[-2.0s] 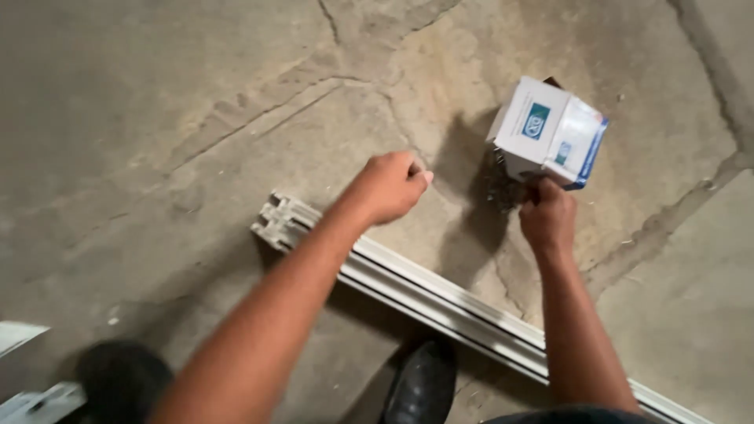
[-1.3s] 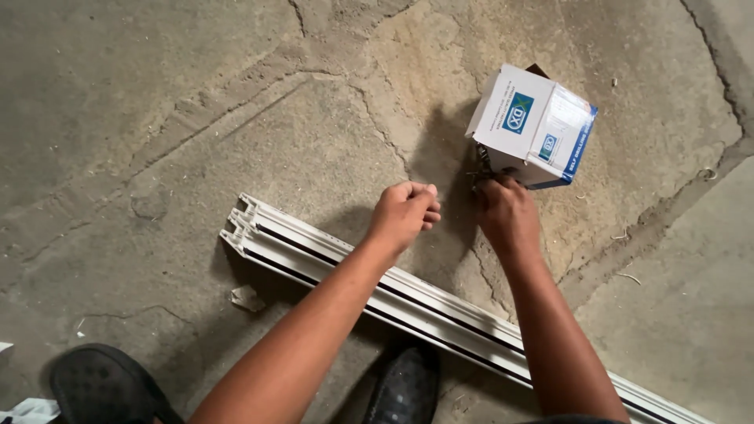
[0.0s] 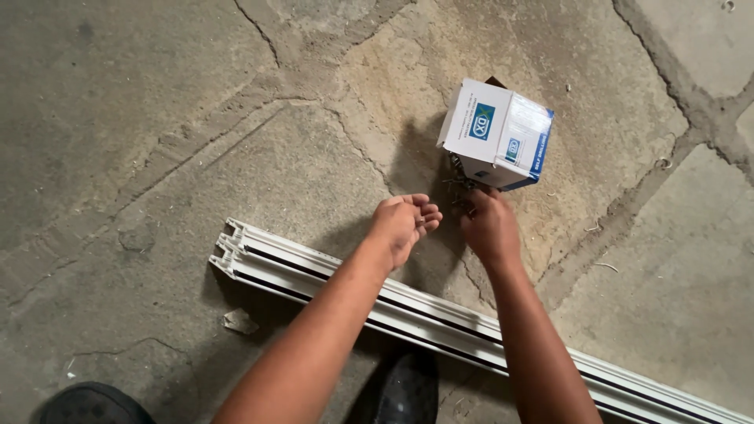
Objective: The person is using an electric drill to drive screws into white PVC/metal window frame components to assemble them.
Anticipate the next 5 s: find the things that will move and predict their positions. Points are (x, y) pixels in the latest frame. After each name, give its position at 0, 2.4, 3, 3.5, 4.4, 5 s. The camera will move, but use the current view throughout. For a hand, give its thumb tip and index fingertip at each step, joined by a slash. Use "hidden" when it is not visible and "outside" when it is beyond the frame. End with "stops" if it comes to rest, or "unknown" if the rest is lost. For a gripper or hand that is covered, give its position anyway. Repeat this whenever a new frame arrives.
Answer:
red and black cordless drill: hidden hidden (418, 278) (396, 277) (317, 283) (288, 272)
small metal screw: hidden (152, 206) (241, 241) (230, 237) (239, 229) (243, 234)
left hand: (419, 209)/(427, 199) (179, 222)/(189, 223) (235, 244)/(243, 243) (233, 239)/(242, 240) (238, 236)/(256, 234) (244, 246)/(257, 245)

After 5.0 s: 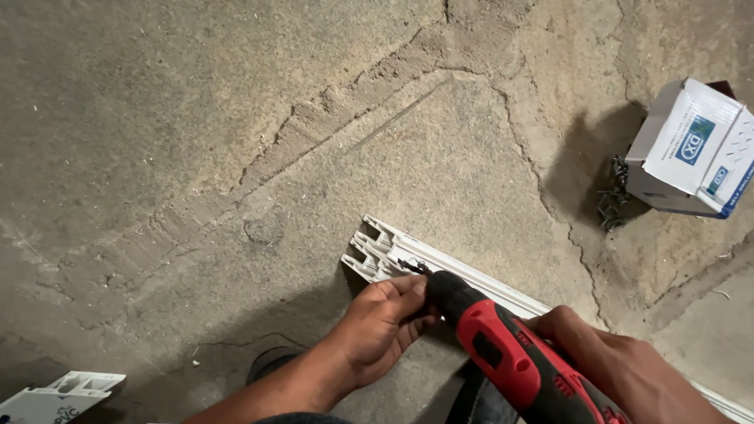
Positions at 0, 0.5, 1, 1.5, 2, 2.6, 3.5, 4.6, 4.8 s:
red and black cordless drill: (512, 359) (513, 355) (454, 296) (449, 296) (445, 293) (440, 298) (444, 287) (558, 346) (629, 405)
left hand: (425, 287)/(442, 288) (427, 286)/(443, 289) (540, 383)/(506, 365) (529, 356)/(513, 370) (509, 339)/(508, 347) (504, 335)/(488, 354) (503, 331)/(498, 336) (389, 306)/(390, 293) (413, 353)/(426, 342)
right hand: (532, 386)/(523, 335) (540, 382)/(529, 335) (558, 383)/(539, 311) (526, 349)/(501, 308) (537, 376)/(517, 335) (543, 378)/(528, 336) (553, 360)/(531, 319) (591, 388)/(516, 277) outside/(593, 325)

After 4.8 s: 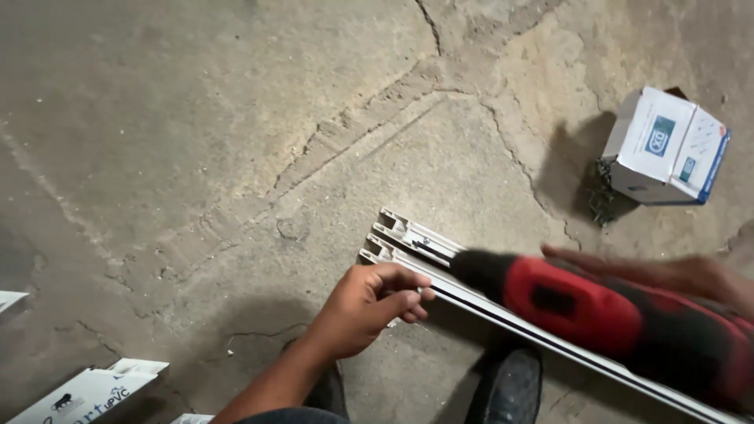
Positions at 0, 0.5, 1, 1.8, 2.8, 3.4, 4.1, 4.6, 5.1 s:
red and black cordless drill: (595, 316) (617, 383) (619, 398) (550, 382) (503, 359) (486, 362) (481, 353) (457, 325) (457, 317)
small metal screw: hidden (442, 306) (439, 319) (437, 288) (427, 269) (426, 270) (426, 257) (439, 304) (438, 298)
left hand: (414, 294)/(424, 288) (436, 310)/(451, 301) (434, 319)/(450, 316) (429, 282)/(449, 296) (427, 273)/(450, 280) (428, 278)/(446, 283) (427, 276)/(428, 294) (518, 335)/(525, 325) (517, 334)/(523, 324)
right hand: (605, 332)/(561, 257) (628, 395)/(579, 316) (634, 398)/(579, 330) (576, 398)/(534, 312) (537, 391)/(507, 294) (521, 399)/(493, 307) (513, 386)/(488, 304) (608, 415)/(582, 388) (566, 403)/(544, 382)

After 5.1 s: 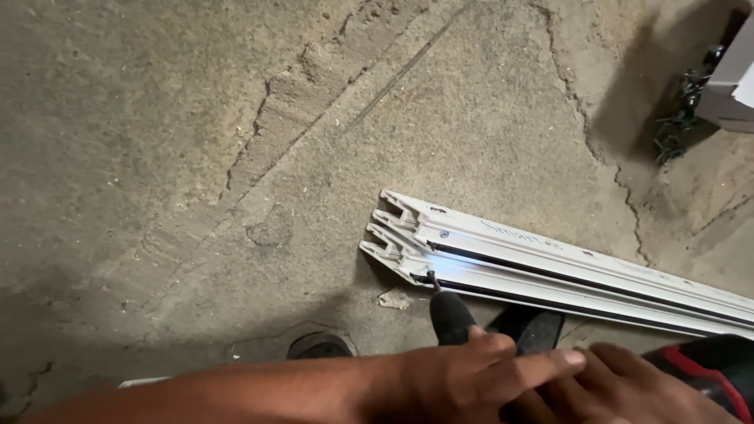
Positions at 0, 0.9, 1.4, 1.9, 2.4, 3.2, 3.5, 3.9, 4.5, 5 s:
red and black cordless drill: (454, 323) (437, 318) (435, 315) (437, 315) (433, 316) (439, 314) (434, 310) (439, 311) (442, 308) (439, 303)
left hand: (534, 395)/(545, 389) outside/(568, 420) (510, 419)/(562, 417) outside/(576, 418) outside/(552, 423) outside/(564, 413) outside/(561, 411) outside/(550, 412) outside/(546, 415) outside/(547, 398)
right hand: (569, 408)/(546, 381) (551, 404)/(514, 356) (557, 396)/(524, 355) (561, 396)/(530, 357) (562, 388)/(535, 356) (563, 386)/(536, 350) (561, 390)/(538, 352) (564, 388)/(549, 354) (569, 386)/(557, 355) (570, 377)/(551, 336)

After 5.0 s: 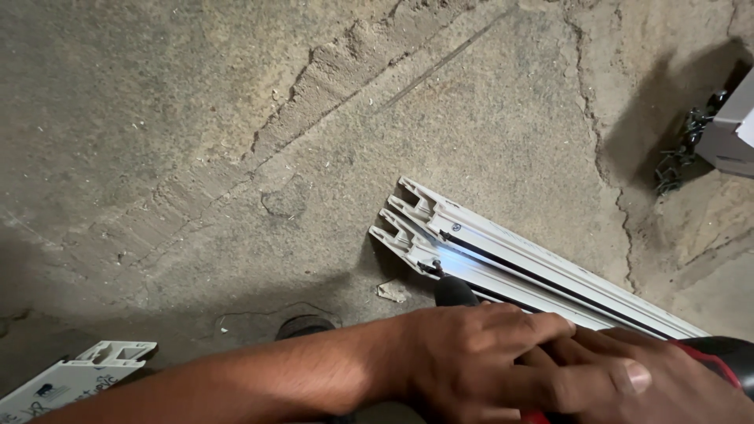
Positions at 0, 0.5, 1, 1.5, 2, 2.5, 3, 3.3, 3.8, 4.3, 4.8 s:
red and black cordless drill: (455, 294) (454, 297) (456, 294) (453, 295) (457, 293) (516, 390) (515, 383) (444, 307) (451, 306) (454, 304) (510, 382)
left hand: (527, 422)/(571, 383) (530, 419)/(573, 381) (531, 419)/(578, 390) (538, 420)/(582, 379) (537, 416)/(576, 388) (542, 395)/outside outside (535, 417)/(584, 406) (544, 404)/(594, 395) outside/(571, 392) outside
right hand: (568, 384)/(551, 344) (559, 390)/(541, 341) (561, 394)/(544, 348) (554, 389)/(541, 347) (557, 394)/(539, 351) (574, 392)/(574, 379) (563, 389)/(541, 373) (620, 404)/(583, 360) unknown

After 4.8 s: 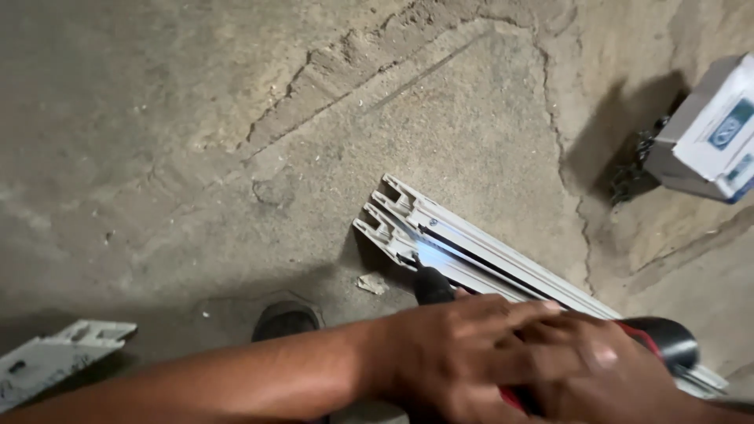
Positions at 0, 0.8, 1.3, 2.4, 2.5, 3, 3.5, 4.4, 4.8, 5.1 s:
red and black cordless drill: (495, 365) outside (484, 401) (478, 399) (479, 400) (480, 396) (474, 386) (483, 399) (485, 400) (481, 393)
left hand: (519, 422)/(559, 412) (501, 406)/(449, 409) (458, 335)/(463, 382) (459, 332)/(469, 388) (458, 330)/(470, 385) (459, 324)/(469, 376) (455, 320)/(466, 361) (461, 331)/(468, 387) (462, 330)/(470, 383) (462, 325)/(472, 375)
right hand: (523, 378)/(511, 351) (496, 412)/(482, 353) (511, 409)/(471, 324) (501, 399)/(467, 336) (501, 397)/(465, 333) (499, 396)/(473, 338) (489, 404)/(466, 333) (513, 392)/(473, 327) (514, 395)/(471, 327) (503, 394)/(473, 333)

